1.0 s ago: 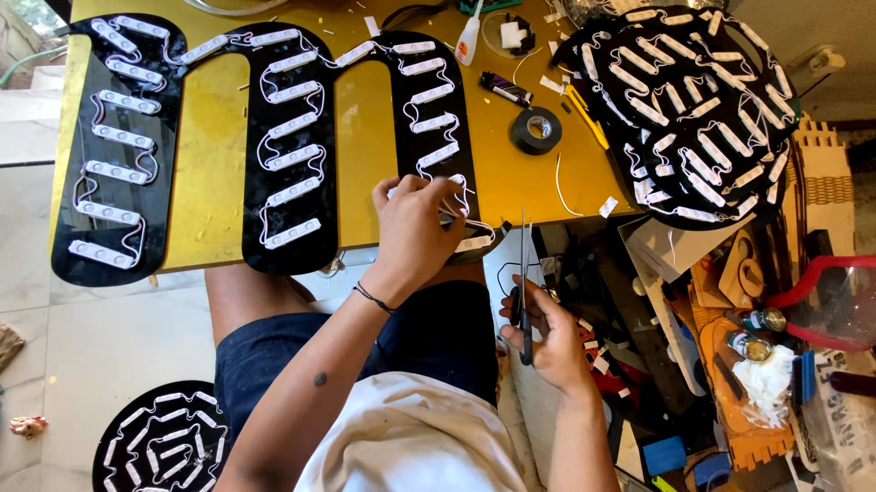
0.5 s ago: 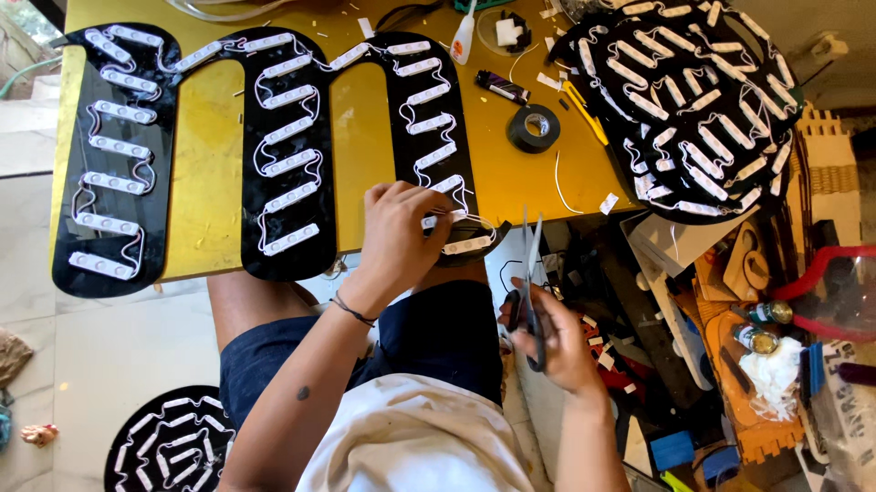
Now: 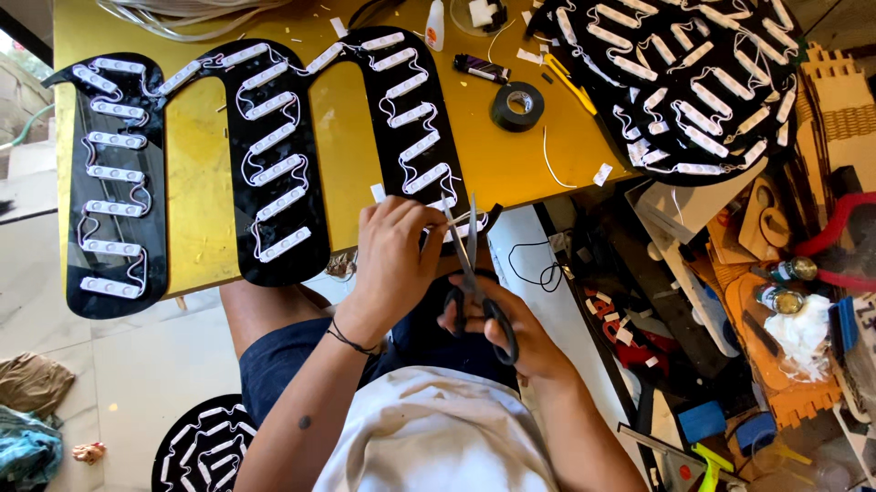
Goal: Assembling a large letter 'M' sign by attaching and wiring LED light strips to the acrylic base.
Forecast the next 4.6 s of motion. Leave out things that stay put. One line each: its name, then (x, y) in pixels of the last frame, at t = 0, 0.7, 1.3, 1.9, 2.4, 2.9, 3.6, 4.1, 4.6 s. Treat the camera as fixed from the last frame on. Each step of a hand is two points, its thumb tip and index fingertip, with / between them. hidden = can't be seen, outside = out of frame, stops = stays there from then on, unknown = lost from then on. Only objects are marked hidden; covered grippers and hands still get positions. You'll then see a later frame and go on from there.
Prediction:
black-handled scissors: (469, 280) (457, 257) (452, 259) (454, 257) (507, 269) (580, 256) (508, 156) (559, 211) (542, 271)
thin white LED lead wire: (458, 221) (446, 227) (443, 228) (445, 228) (475, 205) (475, 205) (475, 205) (510, 231) (515, 218)
left hand: (444, 228)/(441, 228) (434, 229)/(437, 231) (435, 230)/(436, 234) (433, 229)/(437, 234) (415, 249)/(416, 260) (402, 312)/(390, 282) (482, 232)/(474, 196) (504, 237)/(516, 227) (502, 231)/(504, 227)
right hand: (487, 325)/(449, 280) (472, 301)/(442, 262) (463, 305)/(436, 264) (466, 302)/(437, 260) (501, 317)/(485, 263) (532, 288)/(559, 257) (486, 191)/(500, 156) (505, 240)/(538, 216) (525, 312)/(544, 270)

